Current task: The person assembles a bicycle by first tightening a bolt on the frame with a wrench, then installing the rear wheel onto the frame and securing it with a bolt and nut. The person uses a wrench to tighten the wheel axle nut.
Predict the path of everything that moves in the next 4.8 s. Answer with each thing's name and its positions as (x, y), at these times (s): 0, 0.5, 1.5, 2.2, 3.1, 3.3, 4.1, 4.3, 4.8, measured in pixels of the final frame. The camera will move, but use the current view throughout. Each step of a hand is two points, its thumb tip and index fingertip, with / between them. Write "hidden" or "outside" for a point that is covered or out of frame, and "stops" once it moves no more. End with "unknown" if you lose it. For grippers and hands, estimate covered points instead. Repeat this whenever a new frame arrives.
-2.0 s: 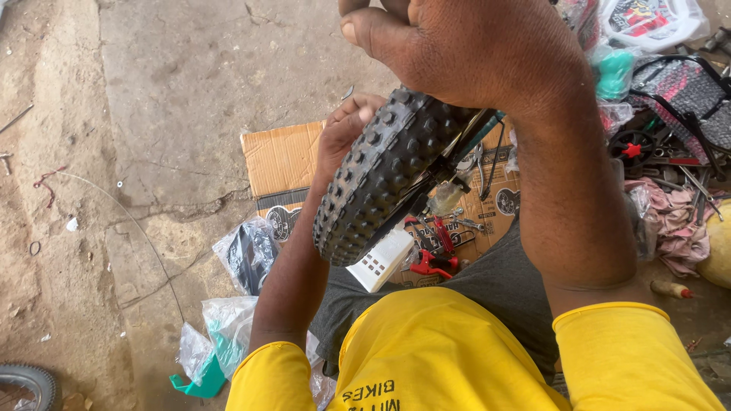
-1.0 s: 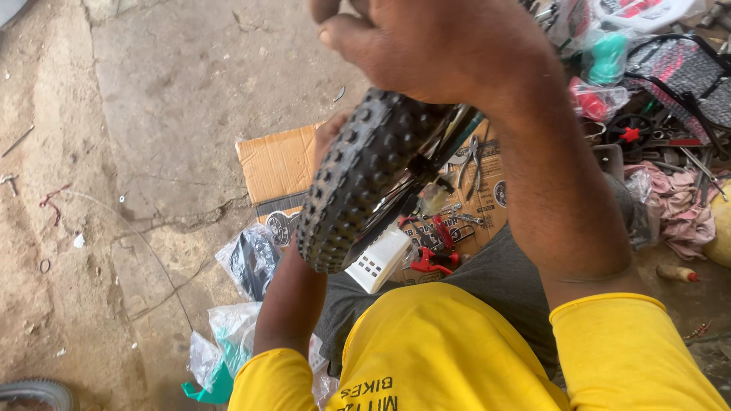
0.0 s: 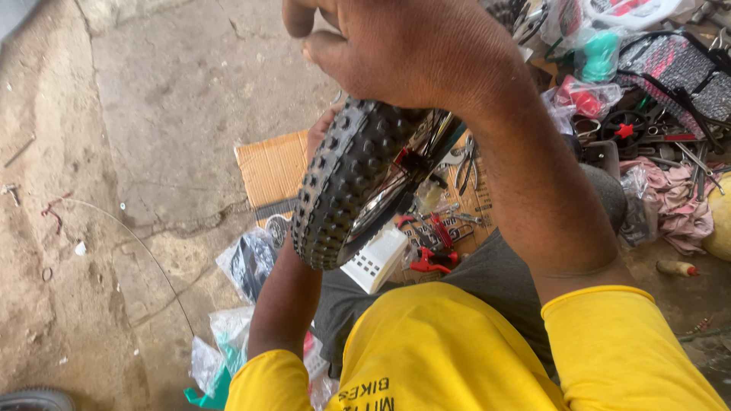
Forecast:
bicycle wheel with knobby black tire: (371, 166) (385, 142) (384, 153) (379, 157) stops
left hand: (354, 121)/(361, 107) (230, 196)/(219, 166) (462, 195)/(389, 174) (460, 162)/(402, 163) (458, 162)/(395, 165) (457, 165)/(399, 162) (448, 168)/(405, 161) (447, 169)/(399, 160) (443, 173)/(391, 165)

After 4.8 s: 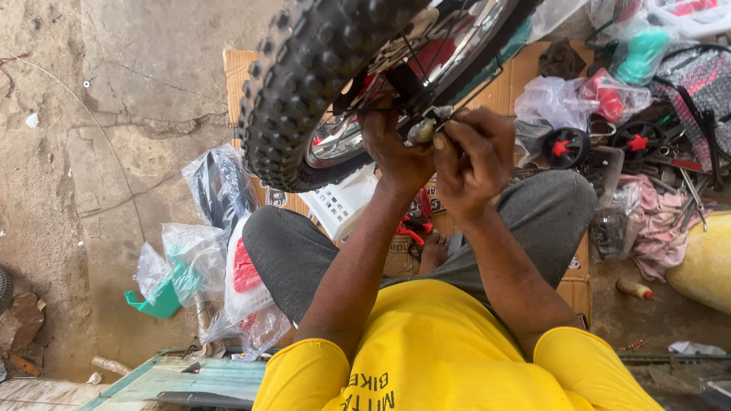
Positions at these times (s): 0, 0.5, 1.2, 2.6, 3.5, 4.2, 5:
bicycle wheel with knobby black tire: (377, 78) (379, 76) (377, 76) (367, 85) (334, 106) (310, 104) (306, 99)
small silver axle nut: hidden hidden (448, 131) (443, 130) (438, 131) (433, 118) (420, 127)
left hand: (445, 126)/(390, 100) (464, 115)/(401, 98) (459, 123)/(416, 102) (437, 124)/(388, 99) (449, 127)/(380, 103) (429, 124)/(356, 109) (395, 126)/(342, 108)
right hand: (438, 131)/(450, 128) (496, 153)/(491, 141) (435, 141)/(457, 138) (432, 136)/(451, 129) (434, 165)/(454, 139) (429, 136)/(434, 119) (419, 133)/(434, 135)

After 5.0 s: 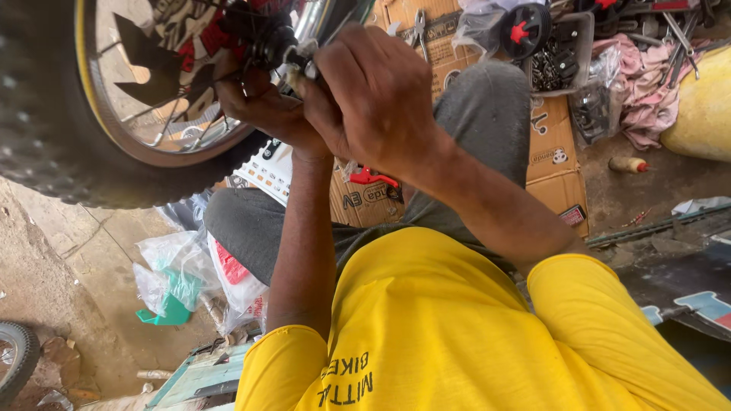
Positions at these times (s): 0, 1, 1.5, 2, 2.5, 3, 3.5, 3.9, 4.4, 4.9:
bicycle wheel with knobby black tire: (171, 74) (163, 125) (173, 126) (160, 105) outside outside (114, 38) hidden hidden hidden
long silver combination wrench: hidden hidden hidden hidden hidden hidden (384, 101) (362, 1) outside (317, 59)
small silver axle nut: (308, 69) hidden hidden hidden (285, 46) (285, 46) hidden hidden hidden hidden
left hand: (298, 71)/(224, 70) (352, 53)/(269, 51) (340, 54)/(248, 62) (308, 31)/(223, 33) (311, 36)/(197, 25) (320, 42)/(209, 25) (191, 131)/(139, 125) unknown
right hand: (308, 77)/(330, 72) (378, 73)/(382, 76) (315, 174)/(316, 152) (301, 156)/(297, 145) (341, 32)/(350, 11) (351, 45)/(355, 42) (373, 110)/(369, 105) (388, 26)/(363, 14) (358, 23)/(348, 29) (297, 57)/(317, 49)

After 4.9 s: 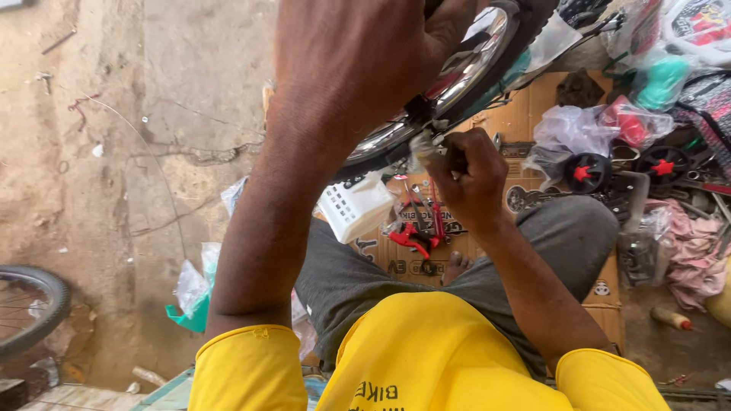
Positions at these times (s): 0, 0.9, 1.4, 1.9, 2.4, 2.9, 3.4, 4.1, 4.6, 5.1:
bicycle wheel with knobby black tire: hidden (387, 95) (392, 107) (400, 109) (404, 108) (406, 105) (409, 105) (405, 110) (410, 110) (413, 96)
long silver combination wrench: (448, 154) (465, 187) (465, 167) (560, 122) (533, 111) (390, 217) (416, 197) (380, 214) (442, 181) (533, 121)
right hand: (433, 149)/(451, 149) (469, 202)/(458, 193) (472, 176)/(464, 167) (595, 140)/(536, 113) (584, 115)/(574, 102) (374, 252)/(367, 217) (426, 186)/(423, 185) (397, 239)/(397, 232) (440, 191)/(439, 189) (464, 173)/(457, 173)

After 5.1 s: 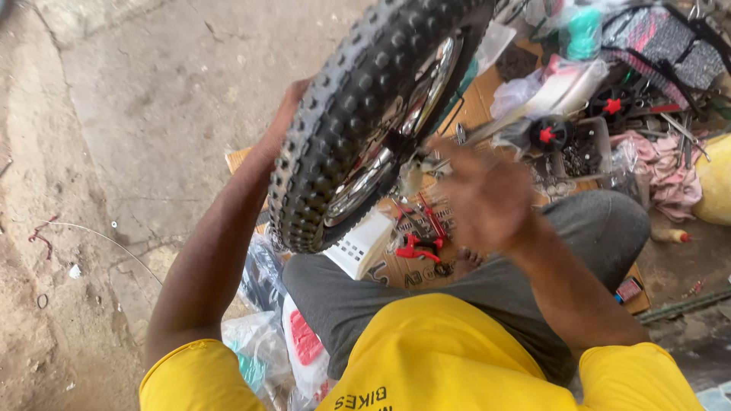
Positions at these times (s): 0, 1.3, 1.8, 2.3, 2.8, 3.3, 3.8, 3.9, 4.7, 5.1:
long silver combination wrench: (503, 122) (453, 168) (409, 211) (393, 233) (392, 238) (412, 214) (445, 188) (454, 169) (443, 171) (427, 208)
left hand: (344, 104)/(350, 93) (322, 93)/(322, 77) (332, 97)/(331, 82) (327, 95)/(319, 71) (323, 93)/(323, 75) (319, 85)/(338, 79) (329, 102)/(331, 87) (334, 110)/(325, 89) (339, 108)/(337, 97) (335, 113)/(338, 106)
right hand: (456, 187)/(450, 189) (449, 177)/(452, 180) (417, 226)/(413, 227) (424, 262)/(414, 259) (408, 292)/(393, 281) (412, 249)/(405, 237) (449, 196)/(438, 186) (457, 183)/(449, 174) (447, 174)/(441, 173) (437, 209)/(424, 213)

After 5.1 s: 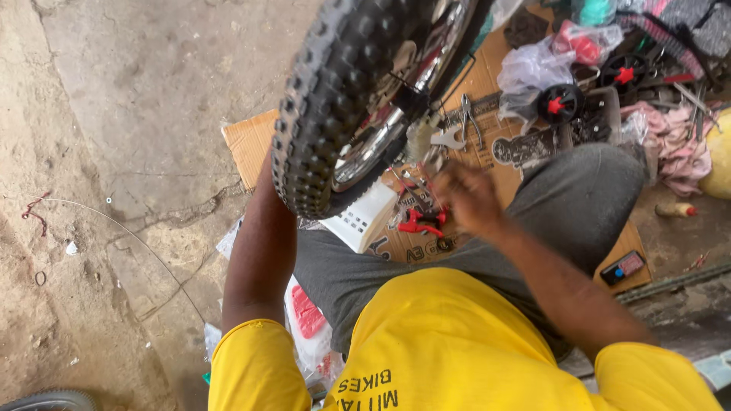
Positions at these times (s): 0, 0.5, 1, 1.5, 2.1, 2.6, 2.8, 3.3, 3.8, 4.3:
bicycle wheel with knobby black tire: (377, 100) (370, 99) (368, 100) (393, 73) (375, 59) (362, 87) (374, 83) (385, 90) (345, 107) (368, 103)
long silver combination wrench: (432, 177) (520, 54) (447, 124) (426, 126) (438, 135) (441, 133) (434, 137) (458, 129) (450, 136) (448, 116)
left hand: (334, 76)/(337, 69) (327, 82)/(336, 80) (313, 92)/(329, 93) (288, 117)/(269, 84) (279, 149)/(225, 138) (289, 204)/(225, 168) (319, 227)/(250, 154) (317, 221)/(336, 135) (306, 217)/(311, 147) (317, 185)/(333, 122)
right hand: (443, 177)/(429, 182) (455, 126)/(456, 112) (449, 130)/(439, 132) (422, 130)/(418, 129) (408, 157)/(409, 149) (416, 163)/(420, 154) (428, 159)/(428, 154) (461, 142)/(456, 128) (455, 141)/(448, 129) (448, 125)/(446, 115)

